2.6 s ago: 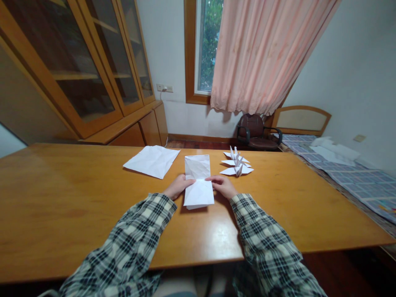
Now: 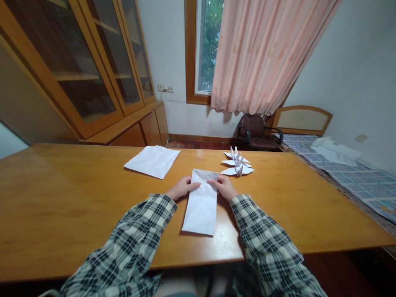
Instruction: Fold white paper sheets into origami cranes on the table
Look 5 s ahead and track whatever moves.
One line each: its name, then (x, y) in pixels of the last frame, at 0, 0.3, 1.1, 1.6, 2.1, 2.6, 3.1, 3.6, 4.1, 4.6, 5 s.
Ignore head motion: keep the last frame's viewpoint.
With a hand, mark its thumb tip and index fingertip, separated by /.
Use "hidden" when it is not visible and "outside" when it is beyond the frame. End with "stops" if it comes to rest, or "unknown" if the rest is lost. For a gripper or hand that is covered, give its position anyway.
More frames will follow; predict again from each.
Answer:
folded white paper sheet: (201, 202) (200, 206) (210, 168) (204, 168) (201, 168) (209, 161) (196, 167) (192, 167) (193, 168) stops
left hand: (202, 185)/(203, 184) (200, 177)/(202, 182) (178, 164)/(194, 165) (192, 172)/(190, 169) (185, 166)/(186, 171) (178, 165)/(189, 168) (197, 175)/(199, 175) (193, 174)/(193, 173) (192, 175)/(192, 177) (194, 173)/(194, 171) (197, 176)/(196, 169)
right hand: (209, 181)/(211, 185) (207, 183)/(207, 186) (225, 168)/(227, 168) (218, 172)/(220, 170) (217, 171)/(218, 174) (225, 167)/(224, 172) (214, 174)/(213, 180) (220, 172)/(222, 161) (217, 179)/(219, 160) (213, 182)/(208, 179) (211, 183)/(206, 181)

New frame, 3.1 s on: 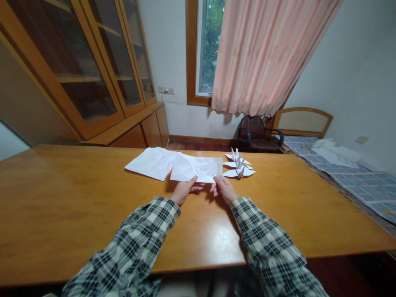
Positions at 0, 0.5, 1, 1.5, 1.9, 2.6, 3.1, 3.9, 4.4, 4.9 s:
right hand: (215, 176)/(214, 182) (221, 174)/(223, 163) (218, 181)/(221, 162) (214, 184)/(209, 181) (212, 186)/(207, 183) (214, 181)/(211, 181) (217, 176)/(216, 178) (220, 174)/(217, 177) (221, 173)/(220, 175) (220, 174)/(220, 173)

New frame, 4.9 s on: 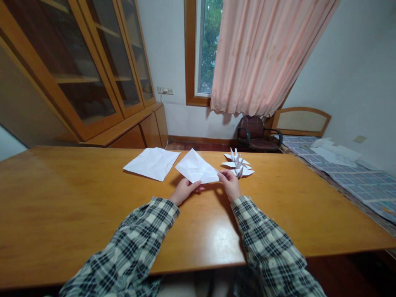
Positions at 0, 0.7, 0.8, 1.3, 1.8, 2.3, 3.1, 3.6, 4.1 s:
folded white paper sheet: (196, 168) (194, 167) (194, 167) (203, 173) (203, 172) (201, 171) (199, 169) (196, 168) (195, 166)
left hand: (201, 182)/(203, 182) (200, 179)/(201, 181) (200, 179)/(201, 180) (206, 186)/(207, 189) (205, 185)/(206, 195) (203, 182)/(201, 199) (200, 180)/(198, 198) (199, 178)/(197, 196) (198, 178)/(195, 193)
right hand: (219, 174)/(219, 173) (219, 173)/(222, 170) (217, 174)/(218, 175) (205, 185)/(207, 194) (206, 184)/(210, 194) (210, 178)/(211, 193) (219, 172)/(218, 188) (223, 169)/(221, 183) (225, 169)/(223, 182)

